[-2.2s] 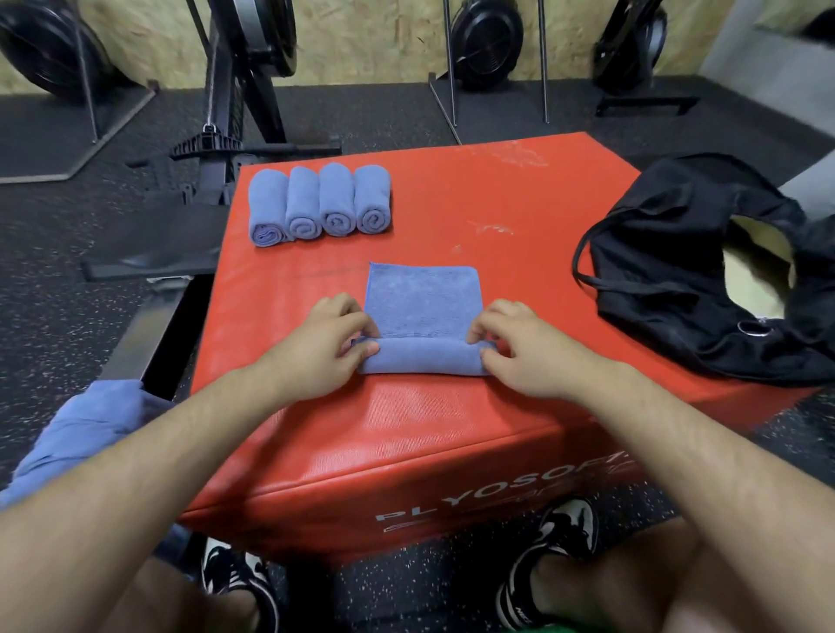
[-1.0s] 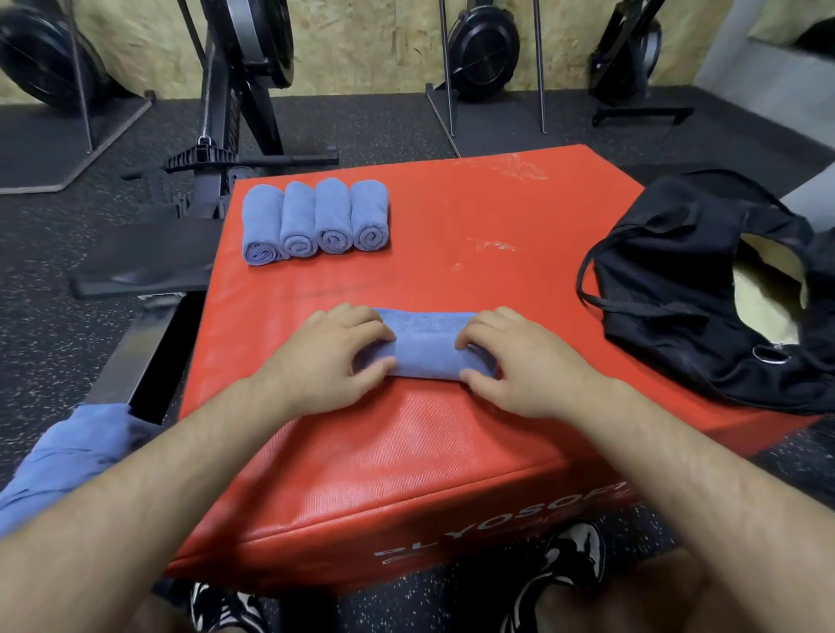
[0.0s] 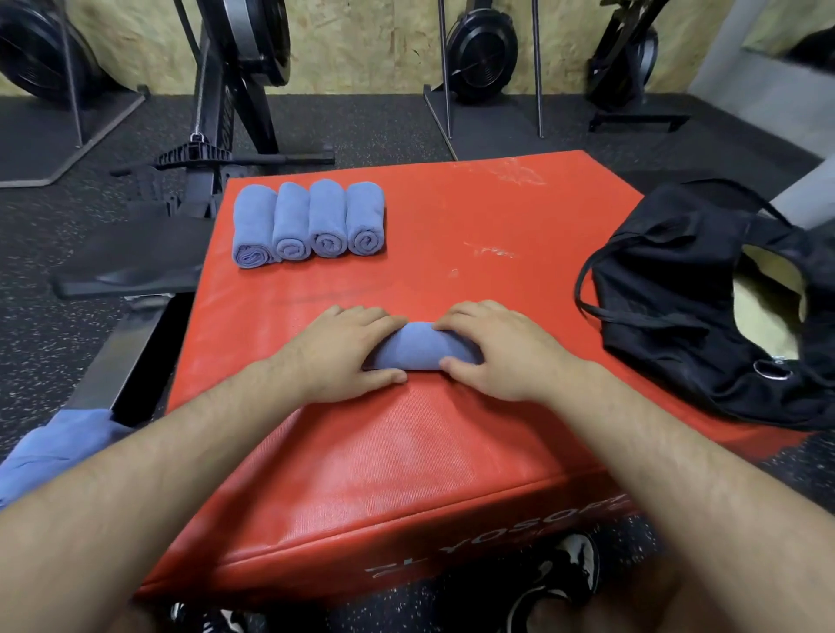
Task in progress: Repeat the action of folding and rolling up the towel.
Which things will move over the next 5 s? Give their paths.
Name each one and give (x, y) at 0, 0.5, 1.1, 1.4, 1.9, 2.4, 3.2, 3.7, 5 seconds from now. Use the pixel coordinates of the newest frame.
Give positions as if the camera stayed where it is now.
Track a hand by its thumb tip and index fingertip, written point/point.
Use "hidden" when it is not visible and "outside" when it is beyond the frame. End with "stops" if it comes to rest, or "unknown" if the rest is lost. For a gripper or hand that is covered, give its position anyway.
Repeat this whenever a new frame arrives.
blue towel: (421, 347) (410, 284) (404, 235) (365, 223) (361, 197) (417, 230) (403, 210) stops
left hand: (405, 373)/(405, 322) (381, 295)/(373, 252) (349, 233)/(331, 233) (356, 222)/(339, 216) (347, 215)/(326, 172) (361, 233)/(351, 202) (327, 254)/(324, 219) (93, 399)/(87, 346) outside/(3, 494)
right hand: (446, 361)/(436, 328) (446, 297)/(456, 261) (424, 264)/(418, 215) (371, 270)/(363, 217) (368, 220)/(374, 208) (412, 227)/(422, 219) (347, 247)/(361, 227) (100, 394)/(111, 367) (48, 464)/(62, 454)

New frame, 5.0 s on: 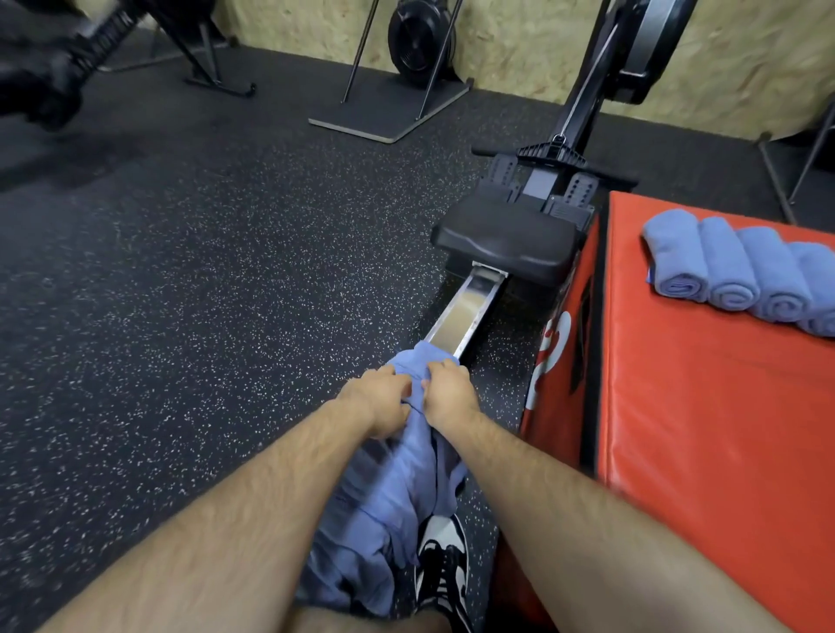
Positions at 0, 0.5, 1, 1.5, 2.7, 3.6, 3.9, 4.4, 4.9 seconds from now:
blue towel: (417, 392) (457, 351) (776, 292) outside outside outside outside outside outside
left hand: (405, 400)/(403, 393) (425, 343)/(419, 356) (831, 181)/outside outside outside outside outside outside outside
right hand: (424, 384)/(428, 379) (481, 309)/(484, 316) outside outside outside outside outside outside unknown

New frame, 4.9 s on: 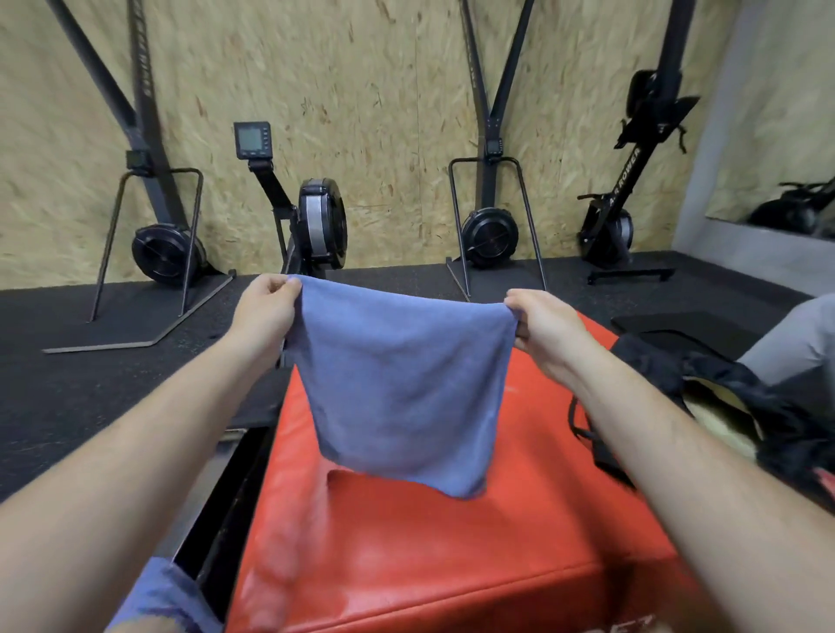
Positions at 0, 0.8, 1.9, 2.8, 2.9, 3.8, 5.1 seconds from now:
blue towel: (402, 385) (399, 355) (410, 354) (421, 461) (422, 461) (416, 522) (421, 503)
left hand: (295, 276)/(302, 288) (271, 238)/(275, 222) (319, 328)/(319, 333) (406, 470)/(401, 455) (418, 471)/(411, 443) (392, 482)/(387, 447) (357, 428)/(357, 427)
right hand: (508, 313)/(523, 310) (528, 254)/(526, 225) (504, 329)/(498, 331) (461, 477)/(463, 453) (443, 473)/(449, 439) (448, 469)/(449, 447) (474, 418)/(480, 419)

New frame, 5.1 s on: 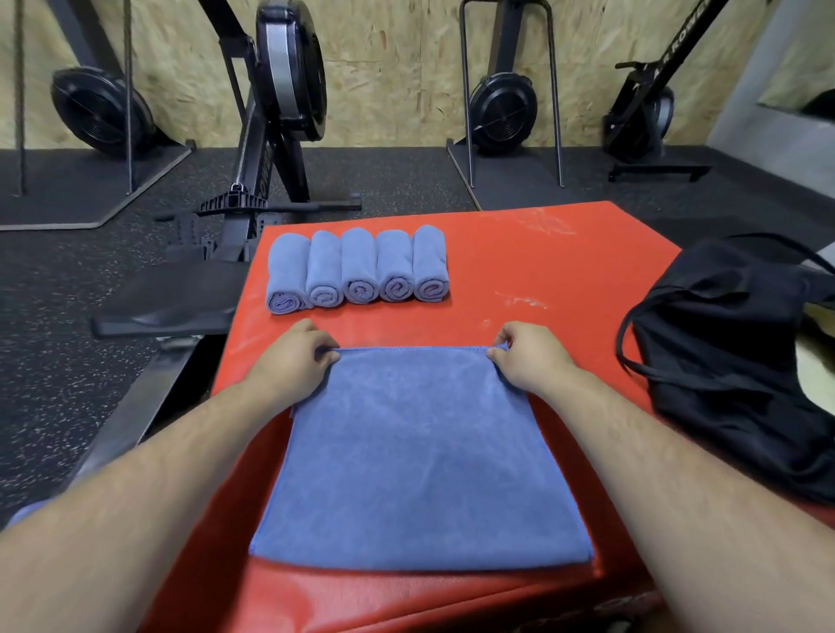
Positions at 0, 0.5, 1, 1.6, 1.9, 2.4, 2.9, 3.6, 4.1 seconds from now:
blue towel: (417, 450) (416, 438) (420, 436) (399, 353) (386, 229) (383, 389) (390, 275) (415, 444) (414, 405)
left hand: (334, 353)/(335, 352) (314, 332)/(315, 333) (279, 318)/(282, 310) (170, 177)/(180, 192) (63, 43)/(69, 53) (45, 67)/(74, 96) (178, 206)/(198, 212) (268, 415)/(273, 424) (309, 357)/(316, 365)
right hand: (493, 347)/(500, 348) (504, 327)/(510, 332) (543, 328)/(558, 327) (592, 184)/(590, 202) (638, 82)/(623, 93) (661, 87)/(664, 121) (598, 213)/(595, 215) (558, 417)/(561, 421) (515, 365)/(514, 368)

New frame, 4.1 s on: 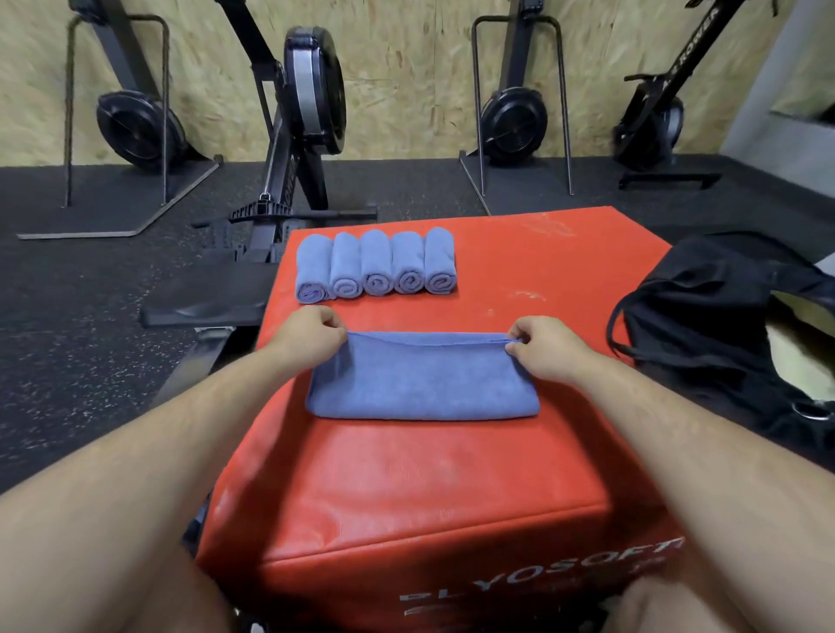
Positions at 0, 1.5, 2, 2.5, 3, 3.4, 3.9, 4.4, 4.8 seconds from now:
blue towel: (423, 377) (420, 370) (414, 369) (409, 362) (426, 376) (427, 378) (427, 369) stops
left hand: (334, 335)/(339, 342) (385, 357)/(376, 329) (384, 356)/(386, 331) (386, 359)/(384, 351) (397, 425)/(400, 415) (395, 457)/(390, 437) (384, 420)/(391, 406) (374, 406)/(395, 405) (387, 427)/(392, 406)
right hand: (512, 344)/(510, 347) (456, 358)/(466, 332) (439, 357)/(442, 337) (413, 381)/(418, 363) (462, 425)/(454, 422) (465, 463)/(453, 431) (471, 417)/(461, 406) (471, 402)/(458, 407) (472, 416)/(463, 401)

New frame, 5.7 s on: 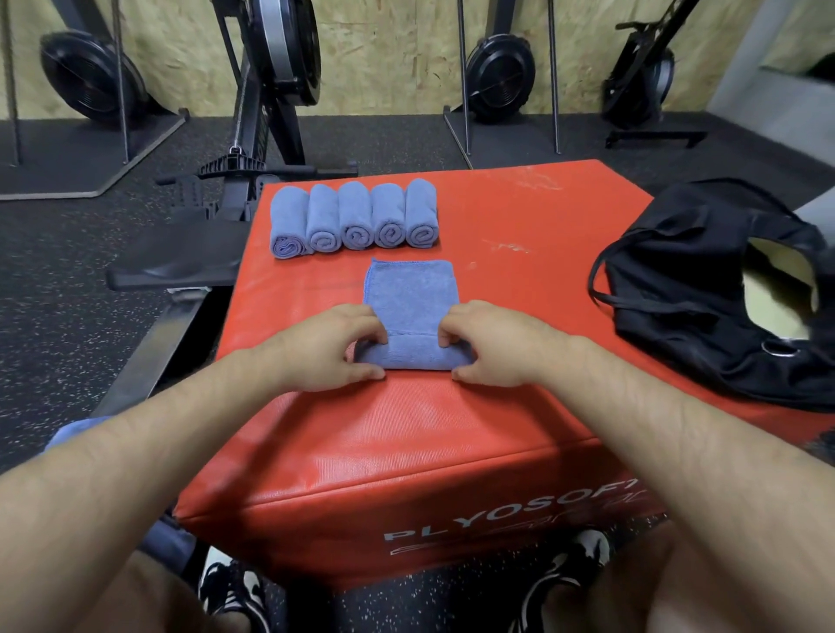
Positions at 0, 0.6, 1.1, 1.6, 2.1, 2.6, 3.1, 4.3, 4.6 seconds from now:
blue towel: (411, 321) (413, 333) (414, 322) (412, 340) (415, 323) (412, 293) (403, 259) (315, 179) (301, 176)
left hand: (381, 368)/(382, 346) (373, 347)/(384, 342) (387, 364)/(383, 325) (381, 339)/(378, 345) (402, 337)/(395, 312) (400, 306)/(399, 276) (392, 271)/(380, 241) (317, 199)/(298, 181) (301, 192)/(284, 177)
right hand: (455, 368)/(447, 348) (463, 352)/(450, 342) (446, 362)/(442, 329) (449, 347)/(441, 334) (436, 340)/(436, 307) (434, 276)/(426, 263) (421, 271)/(430, 242) (332, 222)/(341, 183) (313, 213)/(319, 200)

